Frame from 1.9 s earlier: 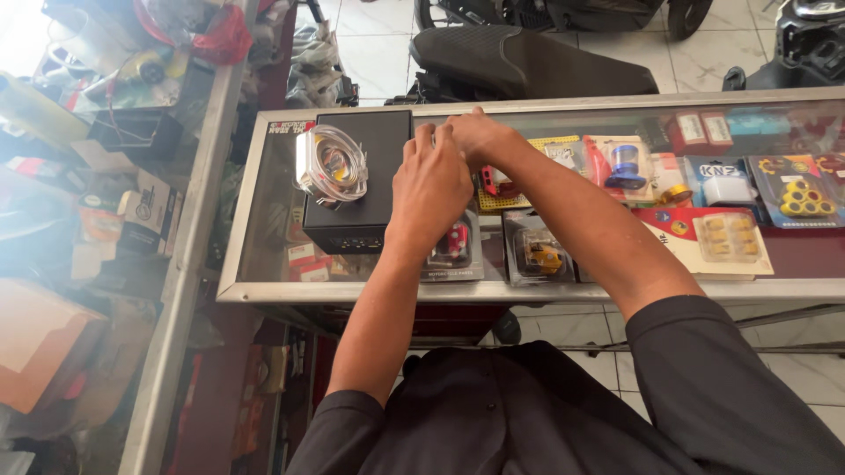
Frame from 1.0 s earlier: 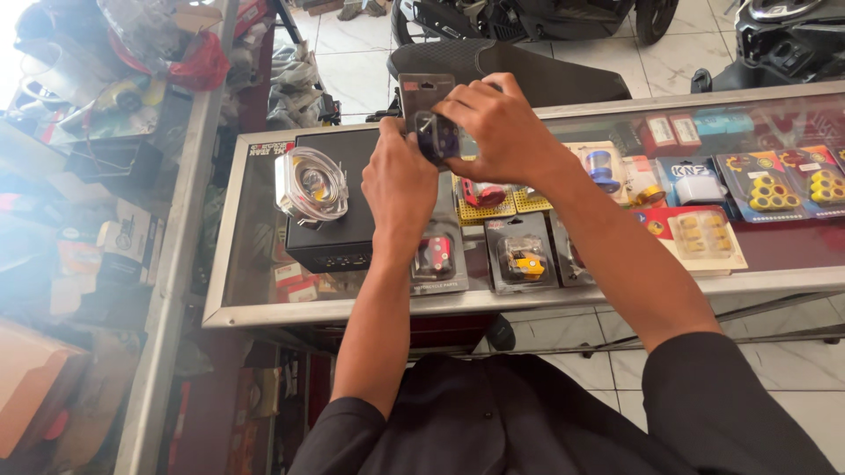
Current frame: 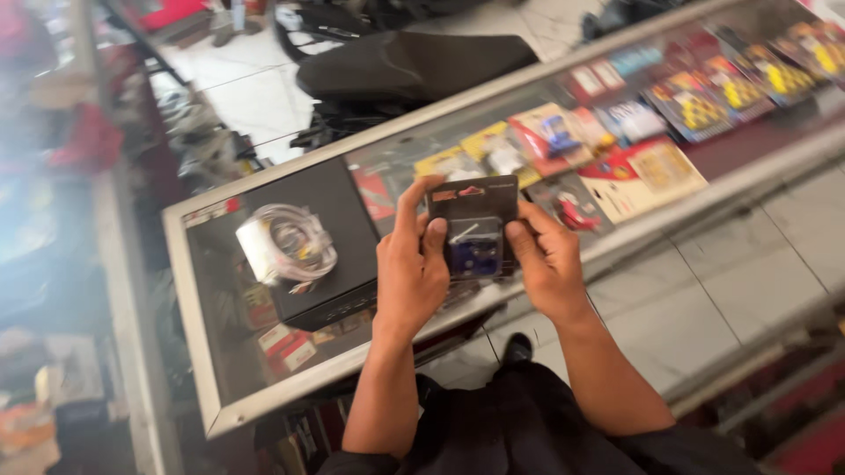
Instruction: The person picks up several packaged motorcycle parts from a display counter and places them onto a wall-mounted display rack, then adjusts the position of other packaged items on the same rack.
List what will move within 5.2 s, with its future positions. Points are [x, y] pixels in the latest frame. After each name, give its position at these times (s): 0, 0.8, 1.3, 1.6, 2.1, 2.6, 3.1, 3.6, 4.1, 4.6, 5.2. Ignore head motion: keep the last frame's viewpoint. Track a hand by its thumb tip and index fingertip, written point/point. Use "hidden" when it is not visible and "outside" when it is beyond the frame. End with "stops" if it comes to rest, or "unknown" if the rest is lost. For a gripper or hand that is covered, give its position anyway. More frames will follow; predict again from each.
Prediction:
black blister pack with blue part: [473, 228] [615, 348] outside outside outside outside outside outside outside hidden hidden
left hand: [441, 219]/[433, 175] [584, 350]/[585, 357] [841, 474]/outside outside outside outside outside outside outside unknown
right hand: [508, 225]/[495, 204] [668, 371]/[652, 348] outside outside outside outside outside outside outside unknown

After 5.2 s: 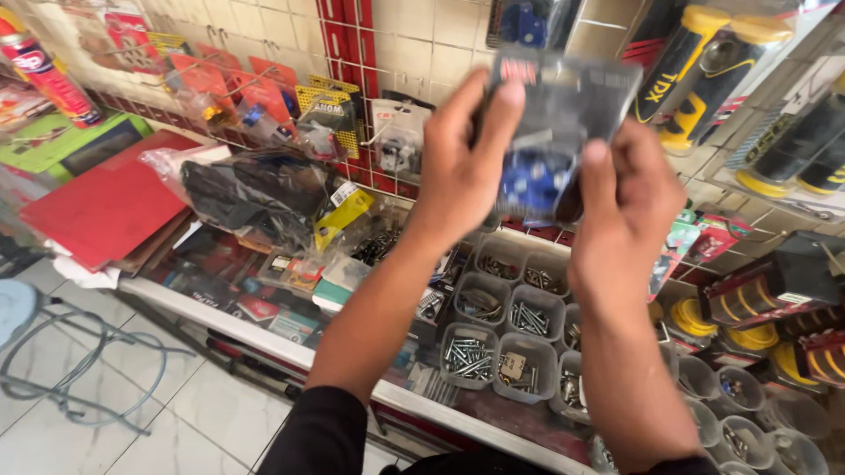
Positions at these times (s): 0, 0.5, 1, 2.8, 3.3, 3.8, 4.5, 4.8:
black blister pack with blue part: [554, 139] [538, 10] [533, 19] [532, 39] [524, 46] hidden hidden hidden
right hand: [595, 141]/[587, 142] outside/[603, 15] outside/[590, 25] [572, 16]/[571, 30] [581, 48]/[595, 32] [518, 167]/[515, 125] [485, 354]/[460, 313] outside/[443, 470]

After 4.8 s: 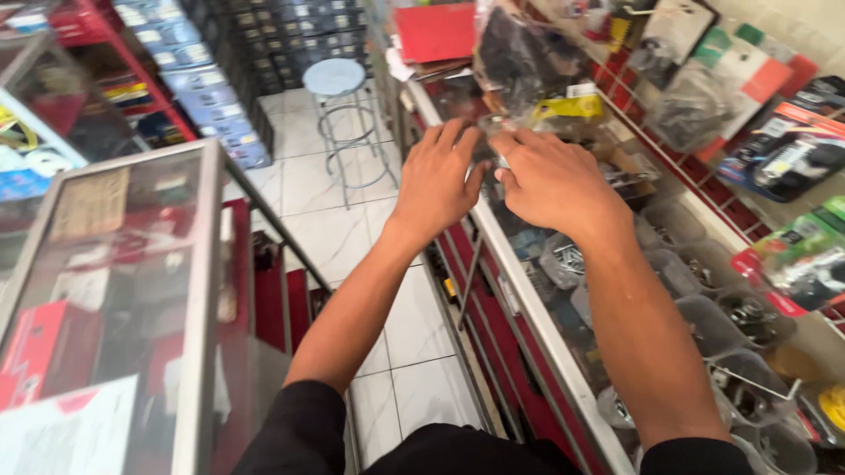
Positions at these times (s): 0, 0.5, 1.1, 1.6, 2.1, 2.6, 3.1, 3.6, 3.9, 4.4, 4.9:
left hand: [482, 169]/[477, 133] [368, 328]/[356, 298] outside outside outside unknown
right hand: [504, 176]/[499, 143] [391, 323]/[375, 291] outside outside outside unknown

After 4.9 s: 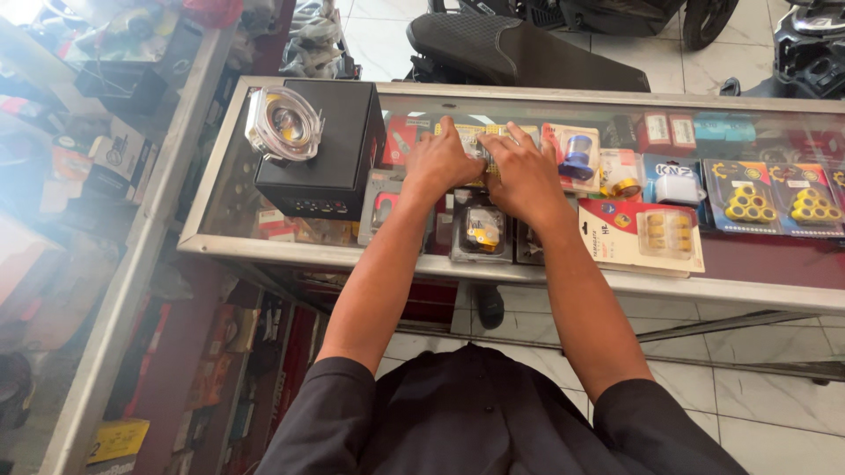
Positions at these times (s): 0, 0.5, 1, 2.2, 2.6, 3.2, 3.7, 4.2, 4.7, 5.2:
yellow ANOM blister pack with red part: [469, 149] [462, 123] [497, 218] [710, 427] outside outside outside outside outside outside
left hand: [481, 167]/[443, 124] [486, 139]/[445, 78] [493, 218]/[439, 167] [621, 411]/[659, 357] outside outside outside outside outside outside
right hand: [489, 174]/[482, 137] [489, 173]/[496, 118] [506, 252]/[532, 191] [639, 427]/[710, 422] outside outside outside outside outside unknown

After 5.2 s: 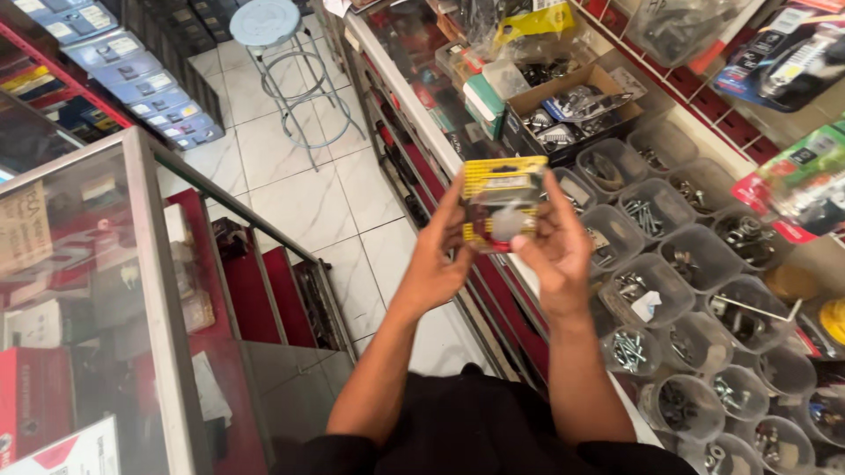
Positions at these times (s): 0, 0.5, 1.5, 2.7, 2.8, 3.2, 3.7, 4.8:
yellow ANOM blister pack with red part: [503, 205] [560, 164] outside outside outside outside outside outside
left hand: [478, 246]/[459, 170] [512, 184]/[528, 122] outside outside outside outside outside unknown
right hand: [517, 241]/[544, 176] [561, 193]/[614, 140] outside outside outside outside outside outside

